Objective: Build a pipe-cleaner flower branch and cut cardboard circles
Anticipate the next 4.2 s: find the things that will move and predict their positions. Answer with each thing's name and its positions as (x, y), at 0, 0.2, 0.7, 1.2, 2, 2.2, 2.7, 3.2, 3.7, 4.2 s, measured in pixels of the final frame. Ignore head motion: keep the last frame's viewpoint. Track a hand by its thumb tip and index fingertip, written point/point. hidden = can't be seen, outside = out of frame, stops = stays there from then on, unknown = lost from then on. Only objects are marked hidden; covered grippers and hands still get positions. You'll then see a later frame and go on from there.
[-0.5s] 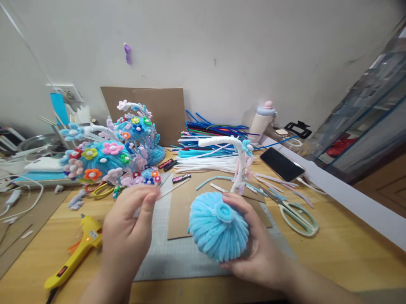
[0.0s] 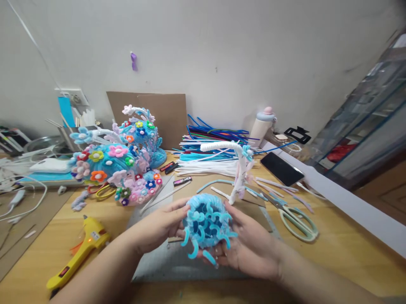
blue pipe-cleaner flower bulb: (207, 225) (205, 220) (196, 168) (202, 168) (193, 169) (194, 173) (222, 178) (214, 180) (201, 184) (215, 188)
white pipe-cleaner branch: (242, 163) (242, 163) (242, 163) (246, 166) (257, 167) (259, 168) (302, 152) (265, 87) (241, 137) (241, 143)
left hand: (193, 207)/(203, 202) (192, 205)/(200, 213) (187, 171)/(192, 168) (197, 168)/(200, 166) (181, 173)/(187, 169) (182, 176)/(188, 172) (209, 179)/(216, 179) (202, 181)/(207, 181) (188, 185)/(194, 183) (202, 189)/(208, 189)
right hand: (221, 202)/(198, 227) (221, 209)/(200, 234) (232, 216)/(222, 214) (230, 212)/(230, 218) (267, 156)/(262, 137) (269, 147)/(260, 145) (326, 129)/(325, 131) (271, 88)/(273, 82) (249, 162)/(240, 157) (243, 178)/(237, 169)

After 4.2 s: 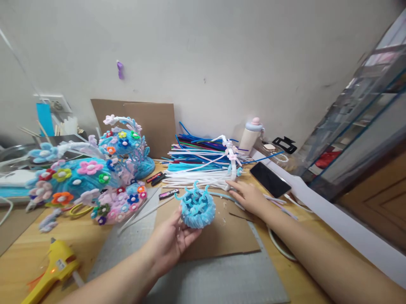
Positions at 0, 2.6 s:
blue pipe-cleaner flower bulb: (197, 208) (227, 187)
left hand: (186, 207)/(193, 206) (43, 298)/(94, 244)
right hand: (231, 192)/(226, 181) (188, 171)/(190, 180)

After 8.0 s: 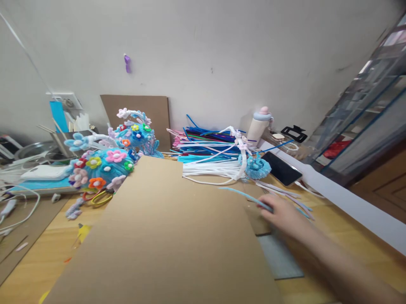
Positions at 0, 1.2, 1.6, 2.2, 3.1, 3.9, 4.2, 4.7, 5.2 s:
large cardboard sheet: hidden hidden hidden (222, 230) (212, 223) stops
small cardboard piece: (259, 221) (259, 221) (277, 182) (224, 196) (136, 221) (124, 224) (129, 225) hidden hidden
light blue pipe cleaner: (249, 198) (254, 201) (265, 172) (256, 184) (235, 210) (174, 197) (164, 195) stops
right hand: (262, 209)/(257, 209) (251, 201)/(250, 189) (287, 179)/(282, 178) unknown

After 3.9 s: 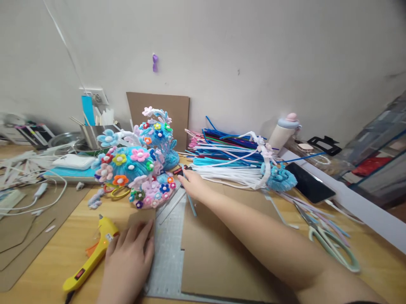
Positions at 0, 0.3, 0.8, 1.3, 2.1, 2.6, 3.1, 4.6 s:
blue pipe-cleaner flower bulb: (280, 178) (280, 178) (280, 178) (279, 178) (277, 178) (277, 178) (279, 177) (235, 173)
small cardboard piece: (141, 220) (146, 221) hidden hidden hidden hidden (139, 228) (139, 228)
light blue pipe cleaner: (190, 198) (181, 197) stops
flower-covered pipe-cleaner ornament: (131, 167) (131, 167) (131, 167) (131, 167) (131, 167) (131, 167) (129, 168) (108, 157)
left hand: (149, 236)/(151, 222) (149, 233)/(147, 217) (162, 215)/(161, 199) (159, 211)/(160, 205) (159, 211)/(162, 209) (157, 211)/(159, 210) (106, 191)/(109, 190) (98, 166)/(94, 168)
right hand: (178, 177)/(178, 174) (200, 225)/(196, 204) (211, 245)/(201, 213) unknown

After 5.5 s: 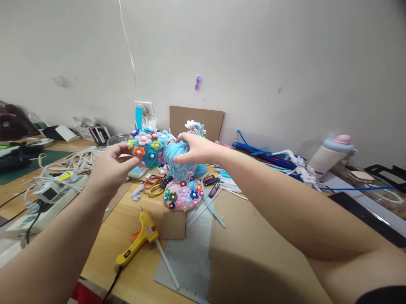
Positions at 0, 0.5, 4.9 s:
blue pipe-cleaner flower bulb: (178, 158) (179, 160) (326, 203)
flower-covered pipe-cleaner ornament: (150, 149) (149, 145) (169, 179)
left hand: (143, 158)/(139, 147) (142, 154)/(138, 141) (145, 131)/(138, 131)
right hand: (175, 160)/(176, 145) (177, 165)/(173, 143) (349, 249)/(348, 227)

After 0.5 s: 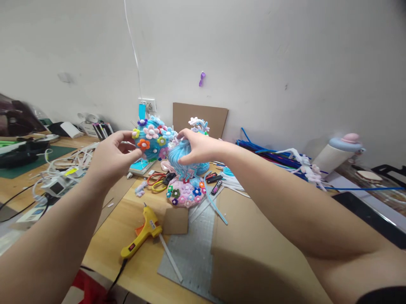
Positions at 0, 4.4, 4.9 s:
blue pipe-cleaner flower bulb: (182, 157) (330, 202) (330, 202)
flower-covered pipe-cleaner ornament: (152, 141) (171, 176) (171, 176)
metal cup of glue sticks: hidden (146, 130) (179, 154)
left hand: (146, 151)/(142, 137) (148, 128)/(141, 128) unknown
right hand: (181, 161)/(176, 140) (353, 248)/(353, 226) (333, 244)/(338, 228)

